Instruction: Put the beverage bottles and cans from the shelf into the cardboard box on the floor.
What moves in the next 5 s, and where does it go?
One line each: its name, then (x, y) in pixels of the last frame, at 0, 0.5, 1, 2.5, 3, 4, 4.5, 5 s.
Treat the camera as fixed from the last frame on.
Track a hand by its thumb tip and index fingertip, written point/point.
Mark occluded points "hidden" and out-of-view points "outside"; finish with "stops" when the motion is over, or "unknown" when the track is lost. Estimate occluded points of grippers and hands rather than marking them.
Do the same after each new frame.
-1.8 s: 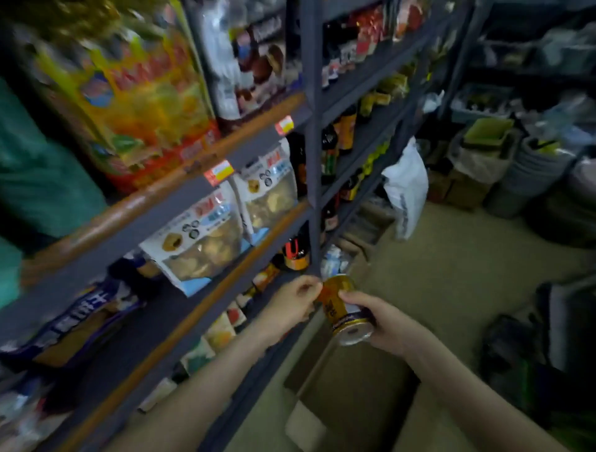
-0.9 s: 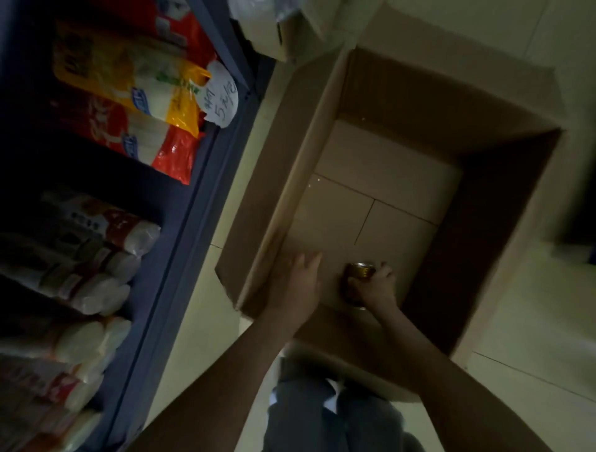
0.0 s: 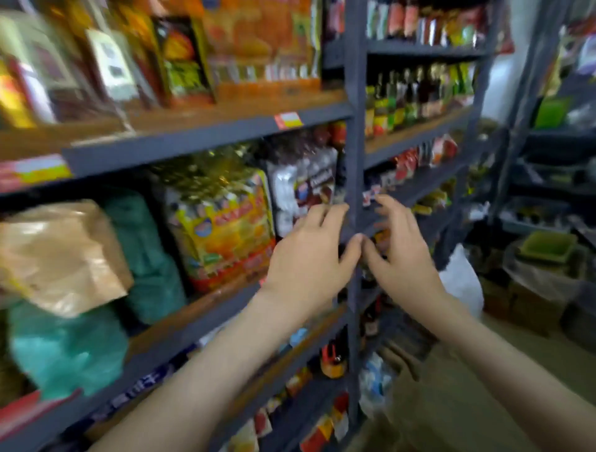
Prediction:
amber tea bottle with white cap: (45, 65) (45, 65) (42, 40) outside outside outside outside outside
amber tea bottle with white cap: (114, 58) (114, 58) (98, 28) outside outside outside outside outside
left hand: (360, 229)/(350, 194) (106, 89)/(85, 32) (70, 65)/outside outside (282, 45)/outside outside outside (406, 431)/(404, 404)
right hand: (359, 231)/(370, 191) (121, 77)/(142, 3) (70, 56)/outside (27, 5)/outside (302, 69)/outside outside outside (415, 443)/(425, 420)

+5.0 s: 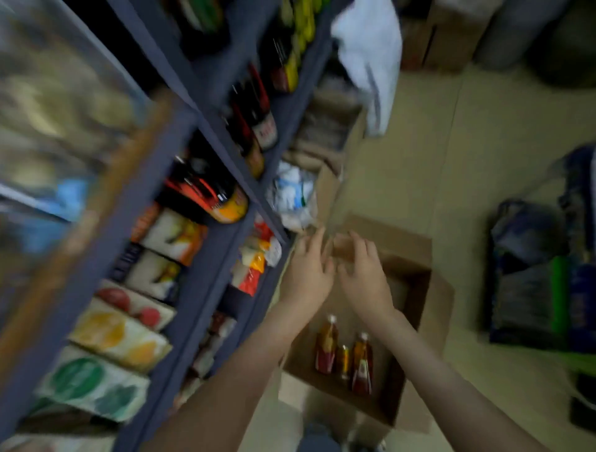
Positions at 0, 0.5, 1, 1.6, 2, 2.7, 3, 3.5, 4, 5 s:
orange energy drink bottle with yellow cap: hidden hidden hidden hidden hidden (383, 340) (361, 354) (348, 341) stops

